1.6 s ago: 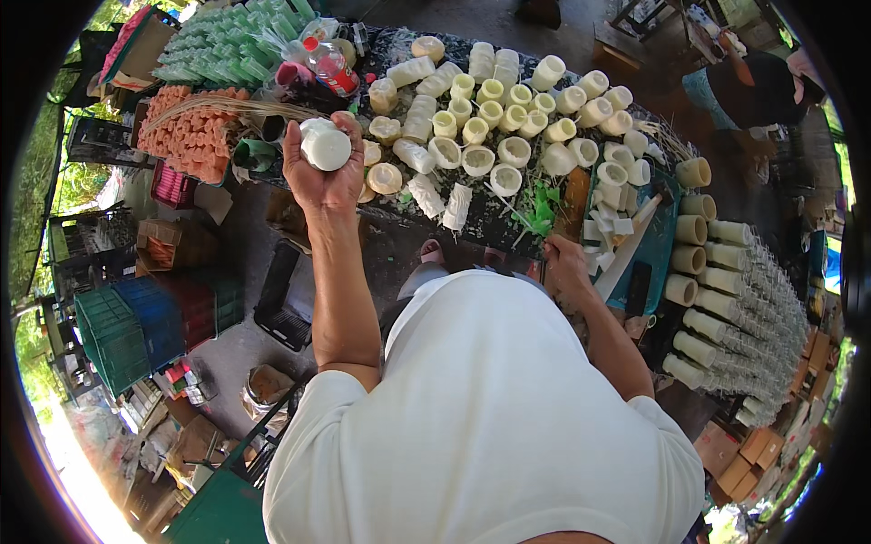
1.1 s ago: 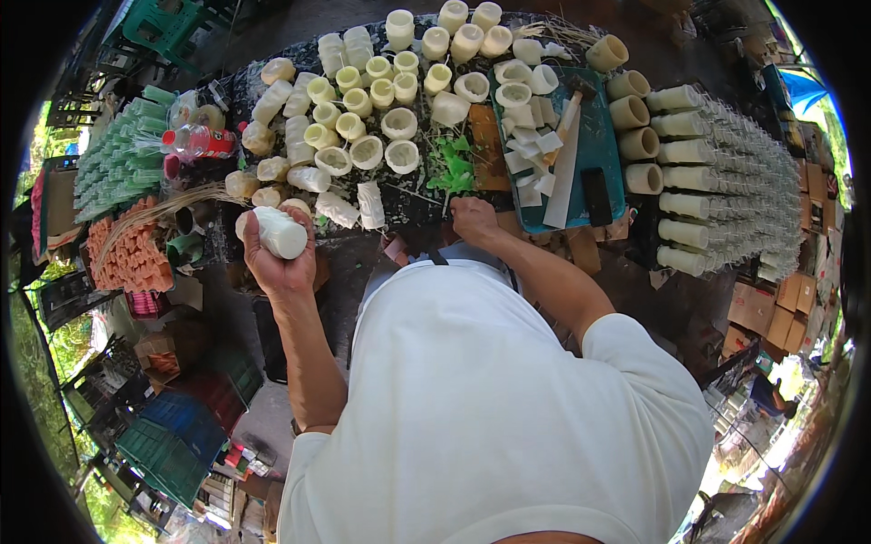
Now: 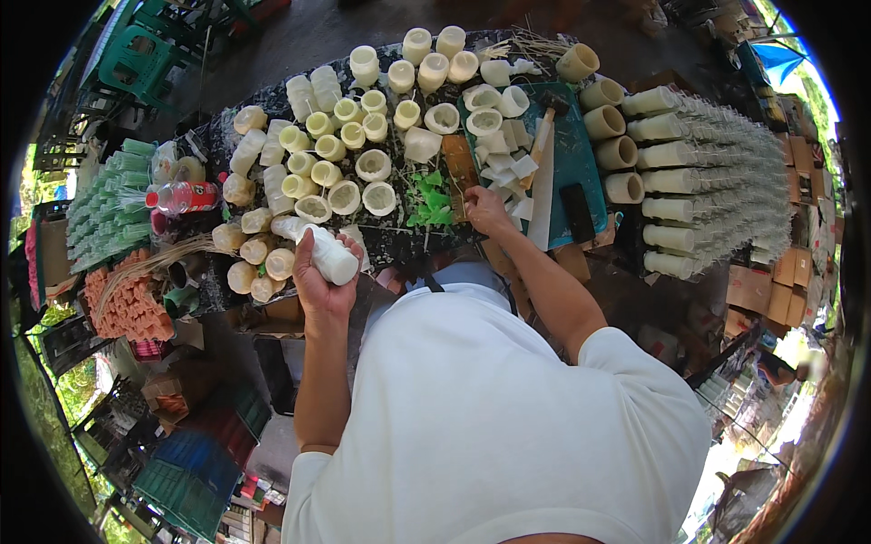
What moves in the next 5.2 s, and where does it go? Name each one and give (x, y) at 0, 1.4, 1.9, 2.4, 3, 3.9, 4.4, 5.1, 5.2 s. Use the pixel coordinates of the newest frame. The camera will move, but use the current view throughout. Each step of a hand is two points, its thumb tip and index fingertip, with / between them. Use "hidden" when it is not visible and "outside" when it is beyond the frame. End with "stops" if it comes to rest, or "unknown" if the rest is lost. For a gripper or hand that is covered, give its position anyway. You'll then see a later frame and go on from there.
white cylindrical candle mold: (327, 254) outside outside (336, 214) (382, 204) (296, 179) (257, 223) (262, 219) (265, 219)
short waxed wick: hidden hidden hidden hidden (521, 49) (339, 195) (313, 242) (312, 236) (309, 235)
left hand: (304, 231)/(324, 232) (532, 5)/outside (532, 5)/outside (349, 197)/(330, 186) (398, 195)/(374, 182) (252, 168)/(286, 152) (230, 211)/(251, 195) (238, 208)/(257, 192) (244, 206)/(262, 190)
right hand: (463, 199)/(468, 198) (525, 33)/(525, 24) (533, 70)/(541, 63) (527, 70)/(529, 68) (527, 53)/(528, 52) (371, 214)/(362, 199) (334, 245)/(330, 236) (328, 243)/(324, 231) (318, 243)/(314, 230)

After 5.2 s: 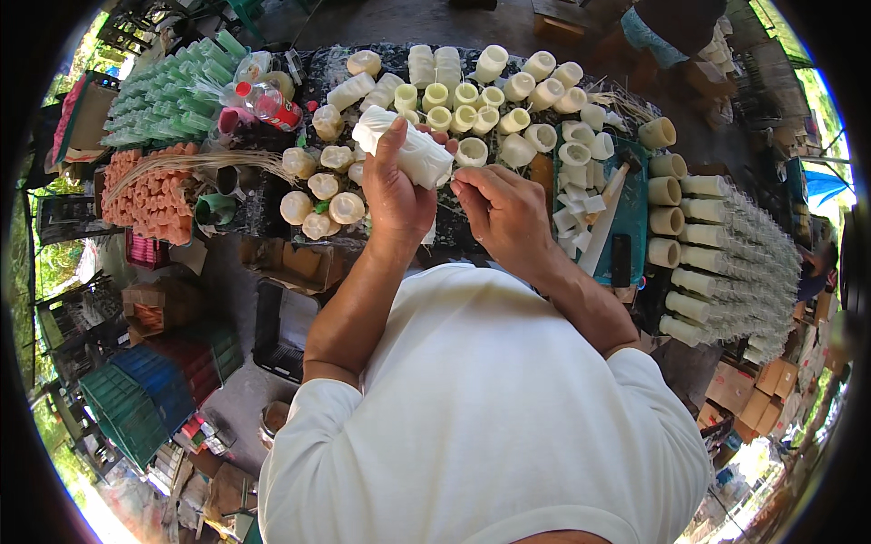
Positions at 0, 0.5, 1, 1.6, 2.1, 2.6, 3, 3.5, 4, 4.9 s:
white cylindrical candle mold: (403, 147) (396, 150) (400, 158) (419, 179) (429, 188) (423, 189) (387, 179) (372, 146) (357, 162) (452, 181)
short waxed wick: (452, 178) (449, 180) (455, 180) hidden hidden hidden (445, 209) (433, 192) (534, 189) hidden
left hand: (394, 124)/(406, 121) (388, 127)/(398, 122) (396, 136)/(409, 133) (446, 174)/(435, 155) (472, 198)/(435, 157) (469, 200)/(440, 161) (388, 164)/(387, 147) (373, 129)/(378, 117) (364, 146)/(361, 140) (462, 165)/(452, 165)
right hand: (457, 189)/(459, 176) (456, 193)/(460, 181) (456, 199)/(458, 189) (482, 214)/(477, 202) (485, 225)/(480, 215) (476, 227)/(473, 214) (464, 229)/(466, 223) (470, 216)/(469, 207) (532, 211)/(526, 211) (623, 193)/(628, 199)

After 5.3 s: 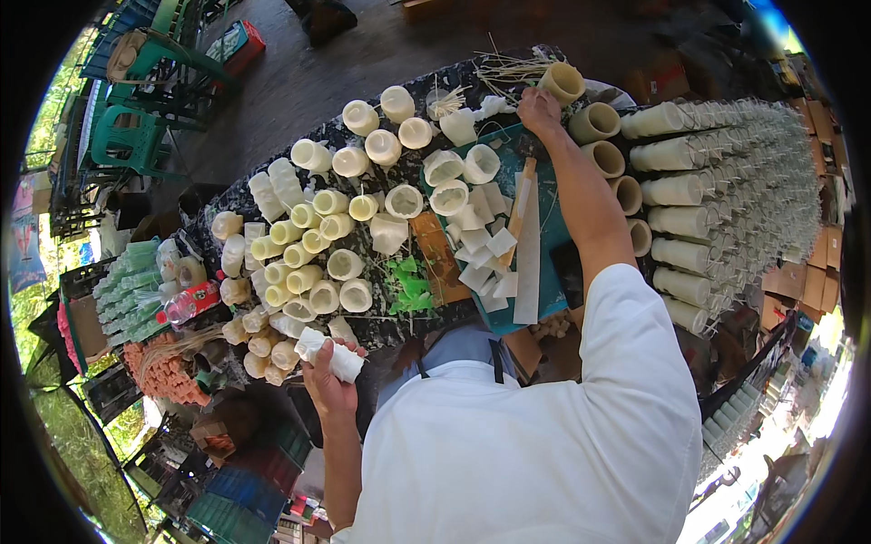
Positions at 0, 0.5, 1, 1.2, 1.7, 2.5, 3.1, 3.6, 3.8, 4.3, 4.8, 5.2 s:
white cylindrical candle mold: (329, 355) (341, 360) (366, 342) (409, 331) (393, 350) (392, 356) (378, 358) (364, 362) (355, 368) (346, 397) (349, 407) (350, 413)
thin waxed wick: hidden (507, 101) (513, 143) (470, 225) (414, 279) (434, 309) (491, 241) (528, 197) (541, 181) (366, 348) (379, 336) (360, 371)
left hand: (326, 349)/(328, 346) (338, 348)/(338, 345) (378, 336)/(375, 317) (422, 340)/(426, 296) (409, 367)/(415, 324) (399, 380)/(407, 340) (389, 375)/(396, 336) (374, 383)/(383, 346) (364, 390)/(376, 348) (344, 423)/(371, 376) (354, 437)/(373, 394) (356, 445)/(375, 398)
right hand: (510, 104)/(512, 103) (513, 113)/(517, 109) (516, 169)/(518, 165) (472, 249)/(472, 243) (428, 305)/(433, 297) (434, 328)/(441, 320) (415, 327)/(416, 322) (485, 264)/(482, 257) (568, 203)/(565, 197) (372, 364)/(365, 355) (393, 271)/(393, 281) (367, 372)/(361, 365)

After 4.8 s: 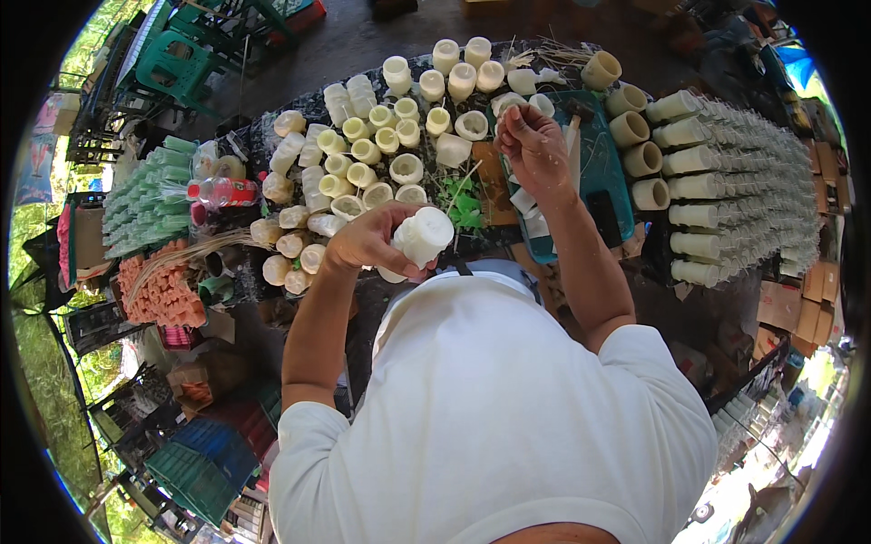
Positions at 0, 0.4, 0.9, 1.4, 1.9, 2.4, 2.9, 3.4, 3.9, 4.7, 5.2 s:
white cylindrical candle mold: (416, 242) (419, 243) (398, 236) (397, 243) (396, 241) (393, 236) (394, 231) (392, 228) (388, 221) (383, 216) (377, 220)
thin waxed wick: (468, 177) (451, 190) (442, 216) (415, 242) (413, 242) (410, 238) (405, 231) (400, 224) (394, 211) (372, 192) (368, 170)
left hand: (412, 277)/(443, 238) (415, 282)/(448, 235) (423, 254)/(406, 198) (412, 250)/(391, 208) (407, 248)/(392, 205) (405, 243)/(386, 200) (405, 243)/(388, 198) (406, 242)/(389, 195) (407, 239)/(383, 192) (410, 235)/(398, 193) (402, 226)/(396, 188)
right hand: (505, 112)/(498, 127) (461, 188)/(451, 188) (469, 213)/(466, 205) (447, 247)/(427, 232) (446, 250)/(425, 235) (438, 248)/(409, 224) (434, 234)/(407, 221) (427, 228)/(408, 219) (420, 213)/(403, 205) (380, 195)/(378, 184) (372, 170)/(369, 158)

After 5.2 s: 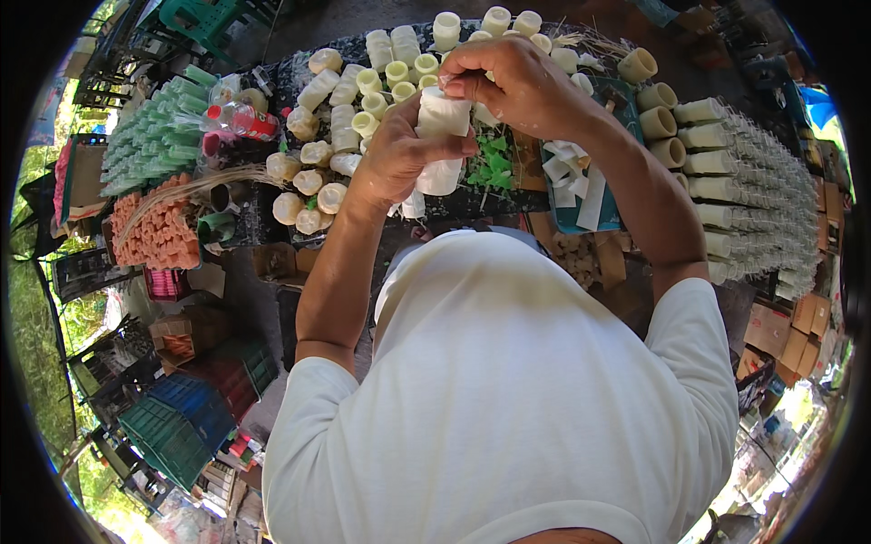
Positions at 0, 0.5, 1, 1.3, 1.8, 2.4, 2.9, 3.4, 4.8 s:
white cylindrical candle mold: (441, 139) (440, 129) (439, 121) (438, 116) (443, 123) (455, 120) (463, 126) (462, 133) (428, 138)
thin waxed wick: (444, 86) (442, 70) hidden hidden hidden (490, 114) (495, 115) (499, 116) (525, 105)
left hand: (471, 146)/(465, 112) (459, 109)/(467, 110) (449, 95)/(465, 97) (448, 89)/(467, 88) (471, 115)/(464, 87) (459, 137)/(456, 76) (460, 142)/(470, 86) (460, 150)/(468, 94) (426, 155)/(428, 108)
right hand: (449, 85)/(447, 75) (446, 66)/(440, 59) (448, 61)/(442, 56) (452, 55)/(451, 50) (451, 93)/(439, 65) (493, 123)/(490, 107) (497, 136)/(502, 129) (507, 135)/(513, 111) (586, 103)/(593, 78)

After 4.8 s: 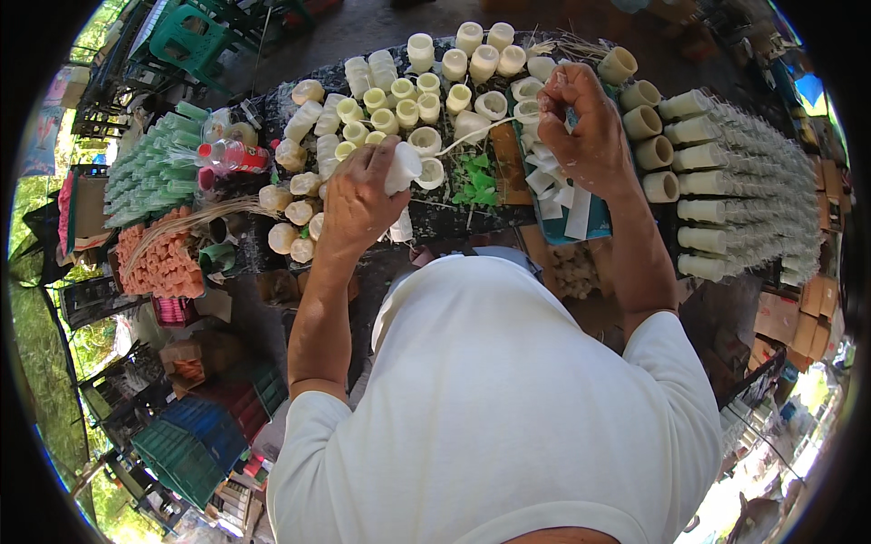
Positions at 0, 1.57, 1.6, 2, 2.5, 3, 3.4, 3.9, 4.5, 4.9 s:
white cylindrical candle mold: (400, 167) (463, 146) (469, 143) (492, 126) (484, 122) (498, 163) (427, 200) (465, 178) (426, 166) (426, 167)
long waxed wick with frayed end: hidden hidden hidden hidden (592, 51) (526, 93) (616, 103) (527, 73) (563, 118) (578, 168)
left hand: (401, 184)/(397, 138) (488, 162)/(463, 126) (494, 160)/(469, 122) (518, 142)/(492, 106) (512, 140)/(489, 108) (515, 182)/(516, 152) (442, 208)/(439, 178) (474, 213)/(501, 161) (442, 200)/(438, 143) (447, 186)/(424, 132)
right hand: (550, 118)/(554, 91) (581, 86)/(585, 90) (578, 84)/(582, 87) (578, 63)/(577, 64) (597, 42)/(596, 44) (534, 91)/(526, 88) (612, 87)/(606, 75) (532, 67)/(523, 54) (483, 134)/(488, 115) (453, 162)/(463, 139)

